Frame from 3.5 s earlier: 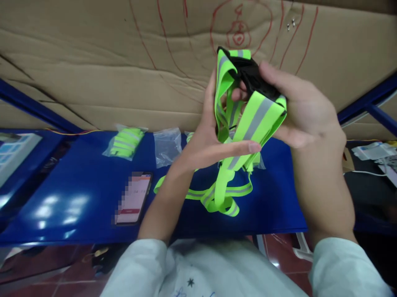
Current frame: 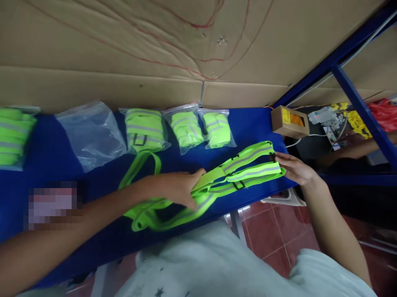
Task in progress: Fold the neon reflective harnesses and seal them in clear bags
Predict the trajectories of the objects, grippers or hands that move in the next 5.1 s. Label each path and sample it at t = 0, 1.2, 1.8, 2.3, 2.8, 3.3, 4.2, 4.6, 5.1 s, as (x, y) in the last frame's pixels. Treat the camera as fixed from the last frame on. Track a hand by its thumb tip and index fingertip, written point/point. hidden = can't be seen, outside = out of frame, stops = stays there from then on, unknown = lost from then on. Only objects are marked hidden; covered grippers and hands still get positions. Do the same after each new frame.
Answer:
neon reflective harness: (208, 186) (189, 169) (202, 171) (221, 170) (221, 168) (217, 166) (214, 169) (219, 168) (222, 169)
left hand: (196, 205)/(204, 174) (226, 171)/(228, 156) (200, 193)/(201, 182) (161, 204)/(162, 191) (154, 195)/(152, 181) (130, 184)/(128, 176) (127, 186)/(111, 171) (146, 191)/(129, 177) (161, 196)/(165, 190)
right hand: (274, 159)/(273, 154) (273, 160)/(274, 156) (271, 161)/(275, 156) (278, 160)/(283, 154) stops

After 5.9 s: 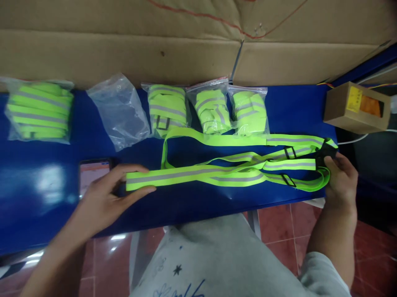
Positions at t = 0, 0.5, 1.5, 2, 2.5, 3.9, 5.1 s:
neon reflective harness: (234, 167) (239, 167) (230, 175) (229, 172) (238, 161) (220, 159) (215, 163)
left hand: (152, 186)/(145, 173) (146, 184)/(149, 188) (129, 189)/(132, 201) (127, 178)/(122, 183) (258, 199)/(262, 182) (253, 173)/(253, 155) (251, 169)/(253, 149)
right hand: (323, 159)/(330, 152) (325, 158)/(332, 153) (325, 158)/(331, 152) (342, 160)/(338, 153) (329, 154)/(333, 150) (321, 156)/(329, 147) (296, 147)/(295, 140)

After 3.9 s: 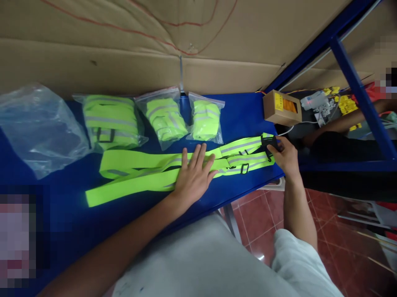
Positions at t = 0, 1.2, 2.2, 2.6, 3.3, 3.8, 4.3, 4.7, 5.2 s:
neon reflective harness: (185, 165) (179, 170) (193, 167) (194, 166) (198, 160) (204, 164) (216, 161) (211, 161) (222, 165)
left hand: (216, 171)/(214, 155) (213, 168)/(213, 150) (224, 167)/(222, 148) unknown
right hand: (267, 146)/(272, 138) (248, 142)/(246, 136) (247, 149)/(247, 145) (237, 153)/(245, 146) (231, 161)/(233, 153) (232, 157)/(239, 144) (239, 153)/(246, 150) (232, 158)/(237, 149) (230, 169)/(237, 151)

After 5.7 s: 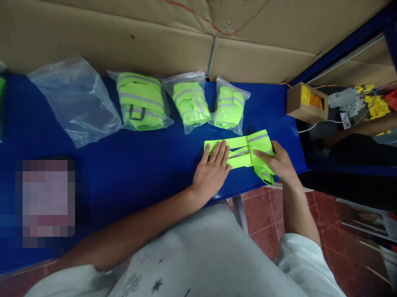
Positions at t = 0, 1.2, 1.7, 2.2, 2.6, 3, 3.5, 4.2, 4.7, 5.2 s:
neon reflective harness: (245, 153) (247, 160) (252, 161) (255, 161) (252, 162) (247, 163) (234, 171) (203, 188) (211, 173) (217, 159)
clear zip bag: (76, 100) (76, 100) (76, 100) (76, 100) (76, 100) (76, 100) (76, 100) (76, 100) (89, 88) (97, 100)
left hand: (231, 166)/(230, 147) (239, 167)/(240, 168) (244, 158)/(247, 149) (245, 158)/(257, 151) (245, 162)/(252, 157) (244, 167)/(247, 147) (240, 174)/(240, 147) (209, 174)/(207, 142) (127, 99)/(105, 89) (89, 94)/(95, 74)
right hand: (255, 151)/(260, 147) (234, 194)/(239, 170) (257, 167)/(267, 155) (260, 172)/(256, 169) (258, 168)/(252, 166) (249, 164)/(248, 155) (233, 169)/(234, 160) (199, 178)/(200, 172) (210, 167)/(209, 163) (217, 153)/(214, 151)

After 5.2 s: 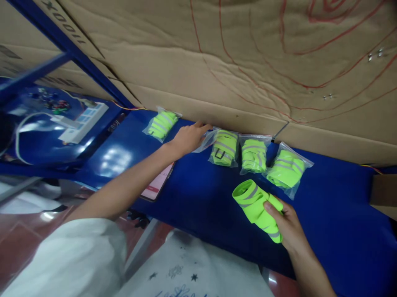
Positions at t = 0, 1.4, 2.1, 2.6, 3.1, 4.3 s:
neon reflective harness: (259, 210) (269, 203) (247, 189) (233, 180) (226, 169) (225, 164)
clear zip bag: (205, 139) (237, 163) (231, 153) (225, 157) (226, 165) (227, 166)
left hand: (205, 137)/(211, 128) (242, 206)/(234, 196) (242, 186)/(233, 168) (241, 185)/(239, 173) (237, 191)/(239, 180) (238, 186)/(241, 182)
right hand: (262, 204)/(259, 200) (276, 205)/(271, 200) (256, 193)/(264, 198) (246, 200)/(250, 185) (234, 203)/(243, 181) (241, 183)/(258, 178)

